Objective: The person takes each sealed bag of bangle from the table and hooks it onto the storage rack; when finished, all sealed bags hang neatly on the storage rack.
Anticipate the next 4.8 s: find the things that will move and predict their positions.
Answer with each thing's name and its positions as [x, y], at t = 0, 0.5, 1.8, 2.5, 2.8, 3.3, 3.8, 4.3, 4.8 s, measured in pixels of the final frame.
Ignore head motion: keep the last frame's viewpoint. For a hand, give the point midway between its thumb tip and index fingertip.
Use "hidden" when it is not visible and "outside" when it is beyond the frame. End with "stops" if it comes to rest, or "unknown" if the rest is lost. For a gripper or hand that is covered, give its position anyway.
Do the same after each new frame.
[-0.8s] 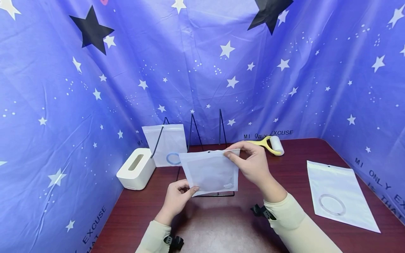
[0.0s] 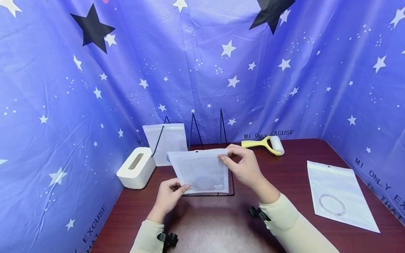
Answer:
white sealed bag with faint clear bangle: [201, 171] [194, 172] [193, 170] [193, 164] [193, 160] [193, 154] [193, 149] [193, 147] [193, 145]
left hand: [191, 187] [185, 186] [181, 185] [178, 176] [178, 172] [178, 166] [178, 160] [178, 158] [178, 156]
right hand: [223, 159] [217, 161] [214, 157] [214, 150] [213, 146] [213, 140] [213, 134] [213, 130] [213, 128]

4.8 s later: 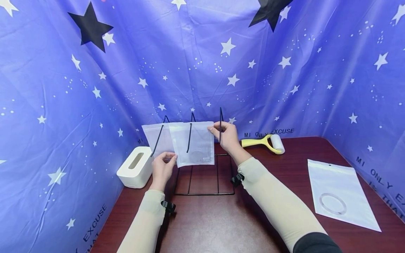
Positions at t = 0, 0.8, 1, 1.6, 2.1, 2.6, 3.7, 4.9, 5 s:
left hand: [178, 156] [178, 155] [178, 155] [177, 156] [175, 161] [173, 171] [175, 186] [178, 190] [178, 190]
right hand: [212, 127] [213, 128] [213, 128] [217, 128] [228, 133] [245, 138] [302, 131] [331, 135] [333, 136]

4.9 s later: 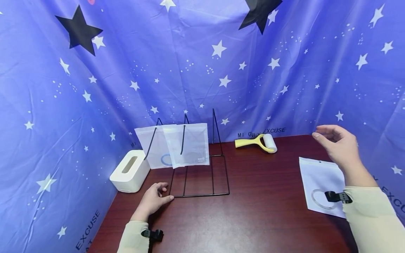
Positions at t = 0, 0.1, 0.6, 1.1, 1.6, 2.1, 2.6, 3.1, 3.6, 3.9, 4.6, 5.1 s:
white sealed bag with pinkish bangle: [327, 188] [327, 188] [327, 188] [327, 188] [327, 188] [330, 187] [323, 188] [321, 187] [321, 188] [319, 187] [310, 181] [302, 173]
right hand: [319, 132] [322, 133] [325, 143] [331, 150] [331, 159] [328, 163] [319, 161] [319, 163] [318, 163] [318, 163] [315, 154] [318, 147]

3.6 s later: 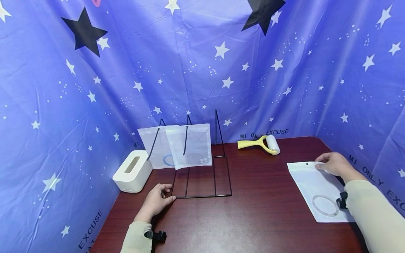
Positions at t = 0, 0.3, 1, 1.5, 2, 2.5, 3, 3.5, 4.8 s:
white sealed bag with pinkish bangle: [323, 191] [321, 191] [313, 185] [302, 177] [297, 167] [298, 165] [293, 161] [279, 157] [245, 163]
right hand: [322, 166] [322, 165] [319, 156] [321, 149] [319, 145] [321, 139] [321, 135] [303, 130] [265, 138]

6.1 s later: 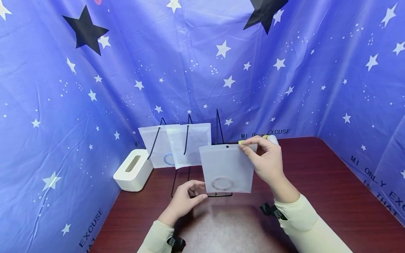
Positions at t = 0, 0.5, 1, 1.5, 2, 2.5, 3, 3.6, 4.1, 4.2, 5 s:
white sealed bag with pinkish bangle: [228, 169] [224, 172] [219, 170] [218, 167] [218, 164] [218, 159] [217, 152] [216, 146] [217, 143] stops
left hand: [208, 191] [207, 193] [204, 191] [203, 189] [203, 185] [203, 178] [202, 172] [202, 163] [202, 160] stops
right hand: [245, 145] [241, 148] [235, 147] [234, 144] [233, 141] [233, 135] [231, 128] [230, 123] [230, 119] stops

